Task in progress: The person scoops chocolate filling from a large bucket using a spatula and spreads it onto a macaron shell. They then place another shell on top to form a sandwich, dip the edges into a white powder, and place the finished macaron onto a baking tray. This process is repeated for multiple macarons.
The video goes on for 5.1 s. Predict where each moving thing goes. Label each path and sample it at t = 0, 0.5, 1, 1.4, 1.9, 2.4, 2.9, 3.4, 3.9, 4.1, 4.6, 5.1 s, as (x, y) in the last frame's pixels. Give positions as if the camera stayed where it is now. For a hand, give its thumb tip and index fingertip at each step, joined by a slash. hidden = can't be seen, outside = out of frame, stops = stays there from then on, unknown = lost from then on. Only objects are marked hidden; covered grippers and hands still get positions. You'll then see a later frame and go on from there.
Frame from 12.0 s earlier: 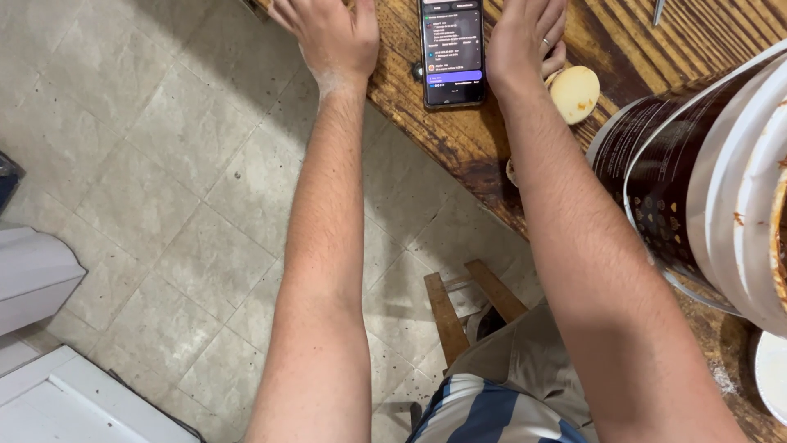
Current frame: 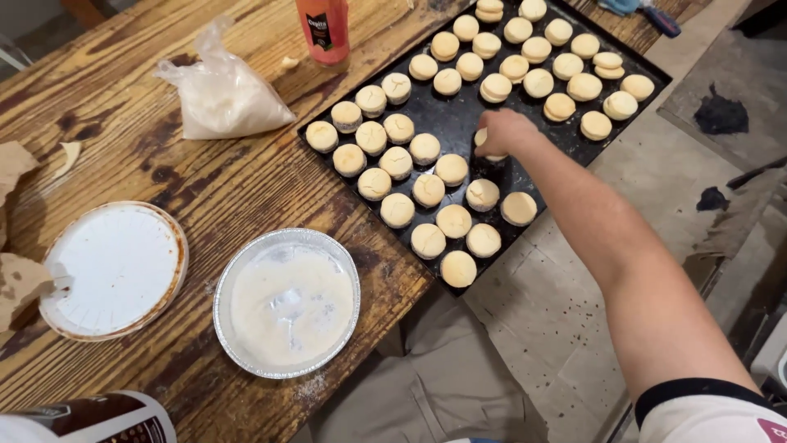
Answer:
round pale macaron shell: (483, 139) (504, 148) (475, 152) (351, 414) outside outside (240, 423) (244, 419) (245, 416) (253, 402) (220, 429) (244, 412)
black-handled spoon spatula: hidden hidden hidden hidden (44, 404) (59, 421) outside outside outside outside (51, 386) (318, 343)
right hand: (470, 153)/(482, 130) (495, 171)/(490, 132) (474, 179)/(470, 140) (364, 435)/(329, 403) outside outside outside outside outside outside outside (316, 389)/(300, 373)

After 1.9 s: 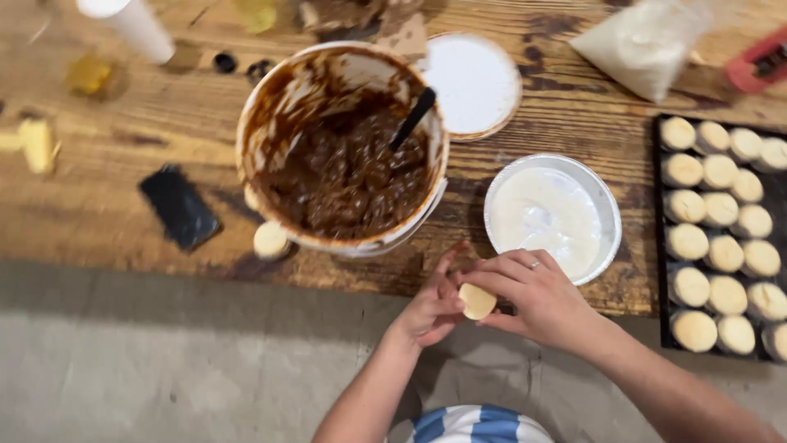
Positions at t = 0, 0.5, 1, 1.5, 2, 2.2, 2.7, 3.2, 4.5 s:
round pale macaron shell: (477, 300) (468, 260) (474, 256) (475, 257) (476, 256) (479, 254) (465, 247) (506, 255) (522, 244)
black-handled spoon spatula: (409, 126) (403, 143) (383, 156) (364, 169) (346, 182) (339, 169) (447, 120) (554, 266) (545, 302)
left hand: (466, 305)/(466, 243) (457, 269)/(460, 209) (463, 268)/(482, 231) (465, 269)/(481, 233) (470, 268)/(482, 226) (473, 269)/(480, 226) (451, 258)/(452, 207) (492, 260)/(489, 208) (512, 261)/(485, 196)
right hand: (478, 320)/(470, 278) (411, 155)/(395, 112) (394, 135)/(406, 129) (340, 148)/(303, 144) (339, 170)/(339, 195) (340, 157)/(333, 175) (489, 141)/(464, 151) (593, 295)/(580, 274) (569, 356)/(575, 325)

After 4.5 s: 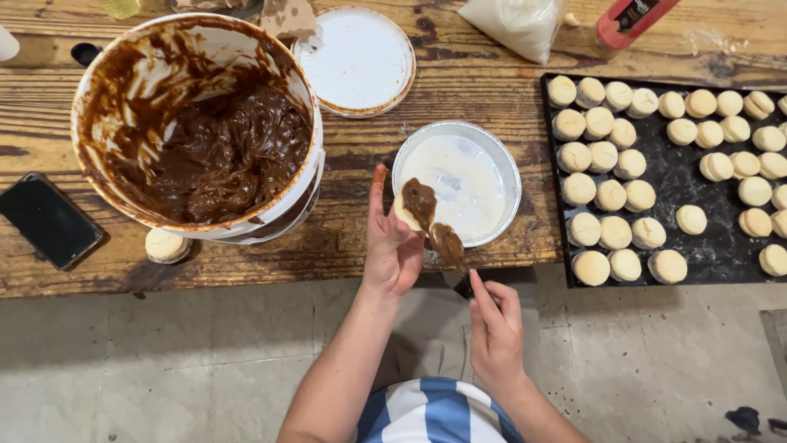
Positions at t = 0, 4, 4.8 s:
round pale macaron shell: (414, 207) hidden (386, 233)
black-handled spoon spatula: (459, 262) (358, 135) (491, 204)
right hand: (476, 306)/(477, 276) (389, 145)/(365, 130) (531, 228)/(514, 208)

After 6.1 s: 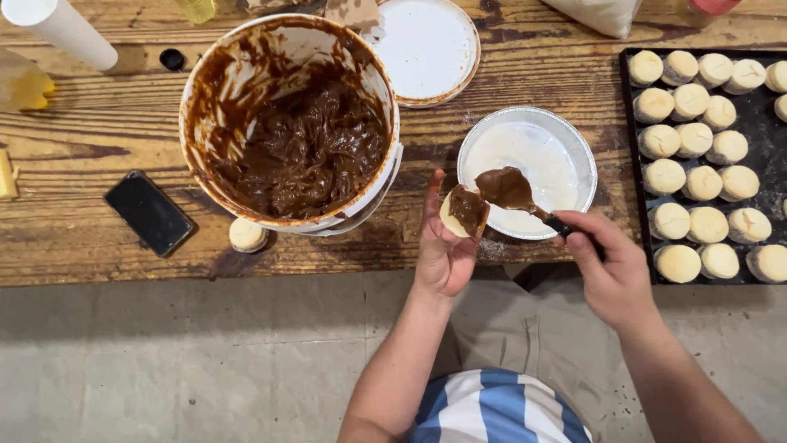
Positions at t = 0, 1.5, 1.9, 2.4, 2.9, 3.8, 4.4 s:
black-handled spoon spatula: (537, 212) (540, 233) (534, 234) (542, 227) (551, 220) (521, 188) (364, 97)
left hand: (446, 232)/(439, 173) (446, 246)/(455, 168) (438, 240)/(445, 167) (441, 243)/(454, 168) (442, 237)/(454, 167) (446, 240)/(458, 168) (452, 239)/(450, 177)
right hand: (572, 236)/(559, 218) (598, 256)/(577, 242) (594, 263)/(564, 250) (586, 272)/(578, 241) (597, 262)/(581, 234) (574, 228)/(559, 195) (500, 67)/(487, 33)

